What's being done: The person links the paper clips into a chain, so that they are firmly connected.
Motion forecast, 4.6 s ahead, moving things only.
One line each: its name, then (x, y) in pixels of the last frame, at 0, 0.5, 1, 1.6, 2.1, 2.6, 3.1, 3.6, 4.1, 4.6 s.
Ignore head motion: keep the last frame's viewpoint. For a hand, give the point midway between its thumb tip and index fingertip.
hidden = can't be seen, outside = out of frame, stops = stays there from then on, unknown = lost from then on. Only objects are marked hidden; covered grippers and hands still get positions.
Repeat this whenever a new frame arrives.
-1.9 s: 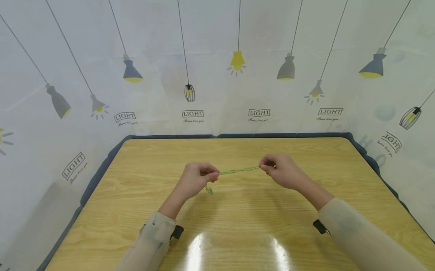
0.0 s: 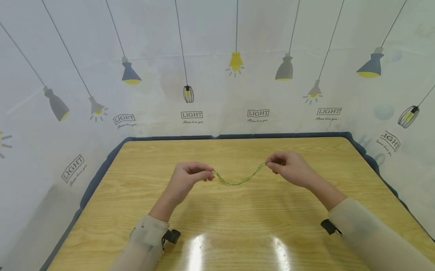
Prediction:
left hand: (213, 169) (223, 169) (230, 168) (230, 163) stops
right hand: (265, 164) (259, 162) (248, 163) (242, 164) (237, 161) stops

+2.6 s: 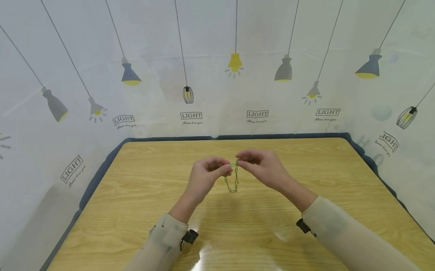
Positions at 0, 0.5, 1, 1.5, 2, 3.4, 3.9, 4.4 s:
left hand: (230, 164) (231, 163) (231, 163) (232, 163) (232, 163) (230, 163) (231, 171) (233, 176)
right hand: (236, 160) (236, 161) (237, 161) (236, 162) (236, 162) (241, 169) (242, 171) (241, 178)

